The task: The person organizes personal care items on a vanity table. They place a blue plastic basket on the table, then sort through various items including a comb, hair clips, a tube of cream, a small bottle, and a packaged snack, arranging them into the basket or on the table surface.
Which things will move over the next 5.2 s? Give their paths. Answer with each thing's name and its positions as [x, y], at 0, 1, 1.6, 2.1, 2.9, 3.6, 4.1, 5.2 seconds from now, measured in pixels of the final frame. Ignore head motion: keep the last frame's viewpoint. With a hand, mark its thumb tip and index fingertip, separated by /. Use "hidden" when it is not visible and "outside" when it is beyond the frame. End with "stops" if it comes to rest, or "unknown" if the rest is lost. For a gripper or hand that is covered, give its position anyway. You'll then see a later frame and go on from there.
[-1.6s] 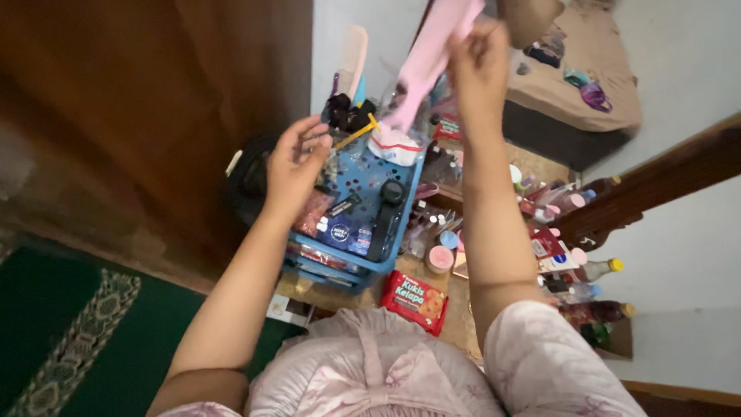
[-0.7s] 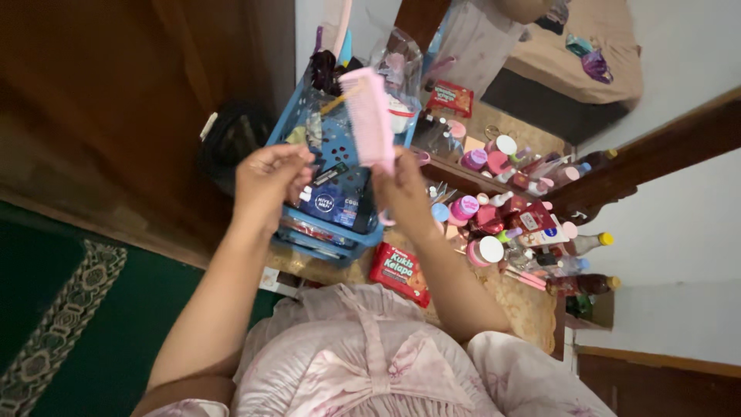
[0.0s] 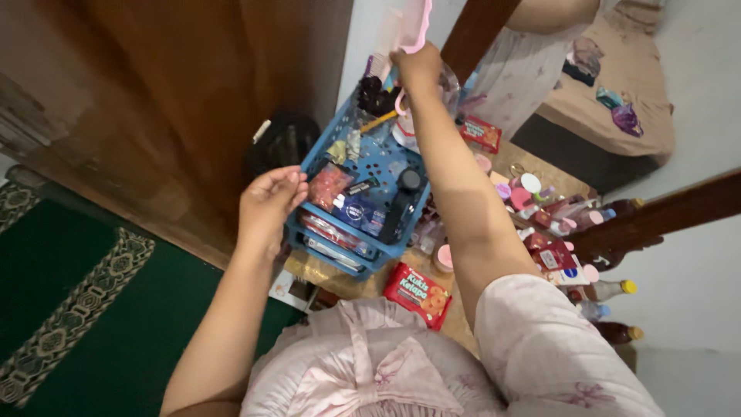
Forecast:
pink wide comb with wavy spine: [416, 35] [439, 140] [428, 179] [514, 156] [443, 66] [394, 51] [374, 56] hidden
pale peach comb: [390, 32] [365, 186] [374, 185] [498, 146] [438, 60] [379, 48] [353, 55] hidden
left hand: [295, 176]/[299, 170] [386, 175]/[388, 165] [362, 185]/[364, 180] [298, 168]/[303, 165] [296, 174]/[300, 165] [285, 182]/[292, 175] [286, 191]/[296, 187] outside
right hand: [393, 52]/[400, 49] [406, 170]/[396, 162] [389, 217]/[403, 189] [481, 168]/[481, 138] [425, 54]/[435, 51] [367, 60]/[378, 57] [356, 68]/[365, 73] outside

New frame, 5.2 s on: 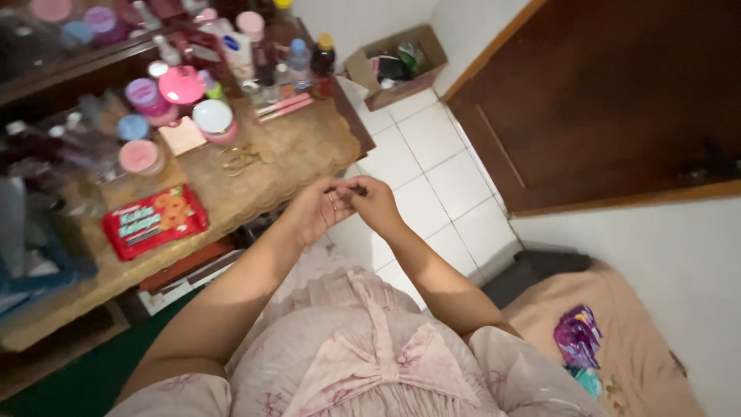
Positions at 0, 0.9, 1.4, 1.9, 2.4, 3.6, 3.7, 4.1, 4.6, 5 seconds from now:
left hand: [340, 179]/[354, 183] [463, 107]/[455, 117] [384, 97]/[373, 102] [299, 246]/[269, 250] [268, 364]/[240, 376] outside outside outside outside outside
right hand: [343, 191]/[341, 188] [488, 74]/[486, 74] [458, 27]/[454, 23] [327, 184]/[315, 191] [265, 248]/[263, 248] outside outside outside outside outside

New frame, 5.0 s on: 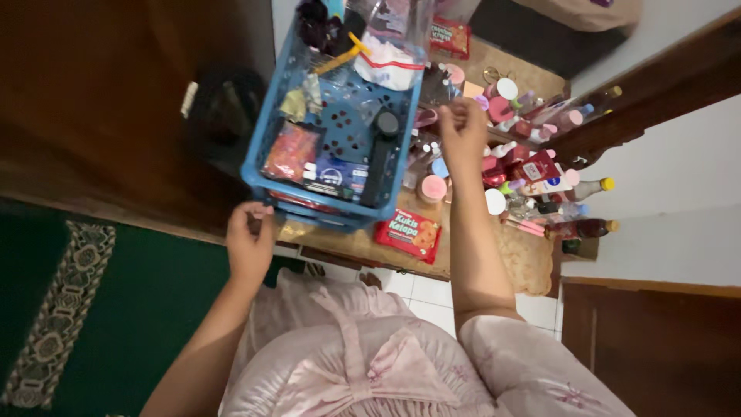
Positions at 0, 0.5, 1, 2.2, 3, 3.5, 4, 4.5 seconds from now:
pink lint roller: [427, 117] [441, 135] [497, 248] hidden hidden [501, 259] stops
orange snack pouch with red label: hidden hidden hidden hidden [482, 247] [407, 234] [357, 271] [355, 274]
left hand: [270, 211]/[263, 208] [358, 237]/[352, 233] [385, 235]/[378, 231] [310, 292]/[303, 286] [453, 265]/[470, 236] [380, 253]/[385, 248] [355, 303]/[344, 274] [333, 300]/[329, 276]
right hand: [438, 110]/[449, 105] [484, 135]/[482, 136] [520, 211]/[513, 209] [393, 122]/[377, 123] [511, 224]/[499, 196] [451, 249]/[439, 207] [382, 271]/[360, 259] [394, 270]/[364, 254]

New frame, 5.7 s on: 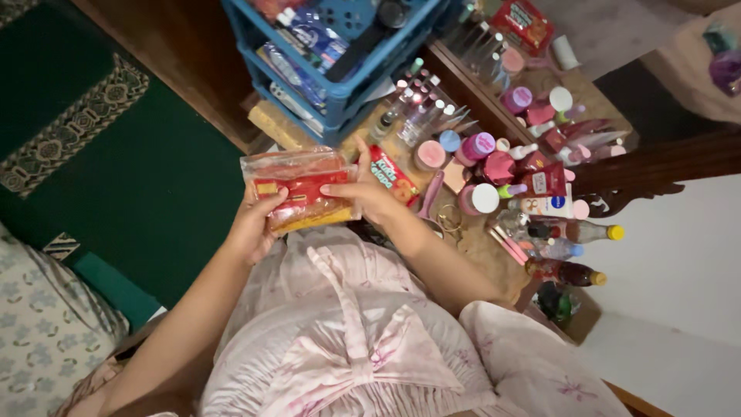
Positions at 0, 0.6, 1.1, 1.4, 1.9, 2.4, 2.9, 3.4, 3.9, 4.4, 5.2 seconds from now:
orange snack pouch with red label: [301, 192] [370, 162] [380, 63] [370, 73] [385, 66] [303, 84] [318, 102] [311, 103] [294, 74] stops
small clear bag of red hair ties: [272, 6] [272, 6] [272, 6] [272, 6] [272, 6] [272, 6] [272, 6] [272, 6] outside [400, 76] [411, 160]
left hand: [281, 193]/[273, 168] [374, 155]/[362, 140] [362, 66]/[348, 61] [340, 68]/[329, 58] [375, 135]/[369, 107] [288, 74]/[253, 47] [292, 76]/[281, 50] [285, 76]/[277, 51] [235, 93]/[228, 68] [257, 135]/[256, 115] [342, 184]/[337, 168]
right hand: [328, 188]/[343, 143] [418, 167]/[427, 139] [403, 53]/[412, 22] [395, 57]/[408, 28] [392, 71]/[397, 42] [335, 55]/[324, 57] [344, 85]/[349, 73] [424, 53]/[424, 53] [262, 3]/outside [410, 74]/[422, 59] [419, 169]/[418, 163]

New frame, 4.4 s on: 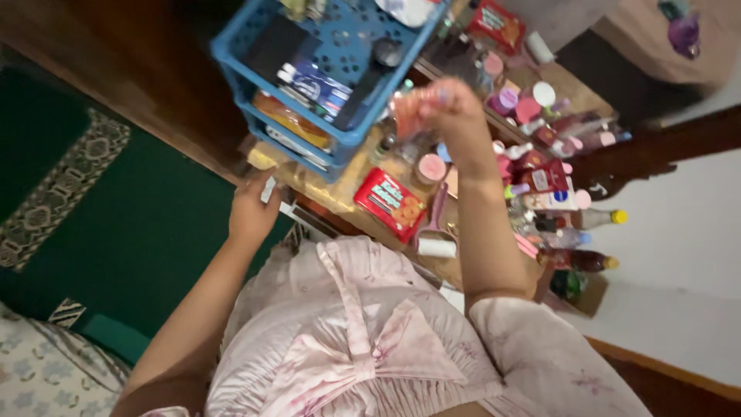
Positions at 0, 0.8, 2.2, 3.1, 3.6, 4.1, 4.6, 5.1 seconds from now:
pink lint roller: [437, 229] [437, 229] [450, 240] [429, 225] [449, 230] [450, 205] stops
small clear bag of red hair ties: [413, 112] [428, 177] [426, 161] stops
small spray bottle with black cap: [386, 146] [386, 146] [386, 146] [386, 146] [386, 146] [386, 146] [392, 140] [434, 125]
left hand: [279, 188]/[276, 169] [365, 218]/[357, 203] [410, 215]/[406, 197] [424, 226]/[413, 213] [370, 223]/[364, 218] [291, 256]/[289, 252] [286, 259]/[289, 256] [296, 204]/[292, 194]
right hand: [423, 109]/[433, 93] [431, 186]/[430, 179] [461, 270]/[459, 246] [460, 204]/[457, 194] [461, 203]/[462, 200] [362, 132]/[352, 131] [393, 141]/[395, 125] [443, 118]/[461, 100]

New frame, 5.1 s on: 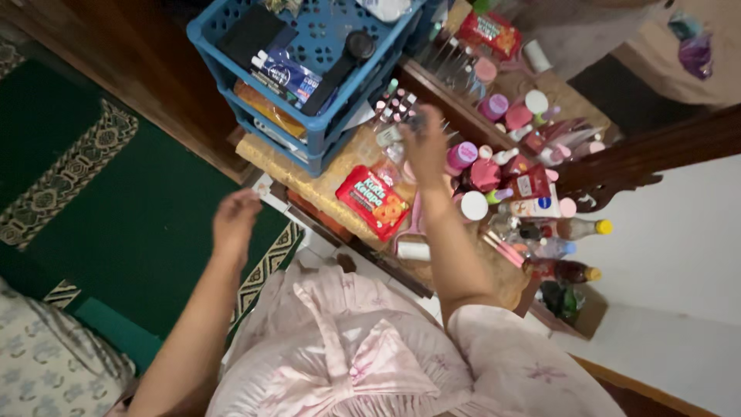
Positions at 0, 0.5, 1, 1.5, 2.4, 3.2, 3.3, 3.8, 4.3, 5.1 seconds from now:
small spray bottle with black cap: [396, 134] outside outside outside outside stops
crumpled yellow-green wrapper: hidden [294, 3] hidden hidden hidden hidden hidden hidden hidden [292, 132]
folded silvery wrapper: hidden outside hidden hidden [321, 8] [392, 8] [399, 11] [391, 20] [390, 28] [392, 20]
left hand: [253, 204]/[251, 195] [308, 13]/outside outside [290, 5]/[290, 6] [319, 23]/[324, 8] [391, 44]/[378, 16] [392, 47]/[375, 11] [380, 48]/[370, 23] [379, 54]/[365, 29] [308, 113]/[303, 113]
right hand: [402, 127]/[420, 110] outside outside outside [336, 1]/outside [399, 8]/outside [403, 9]/outside [395, 6]/[392, 3] [396, 12]/[395, 9] [418, 63]/[417, 65]

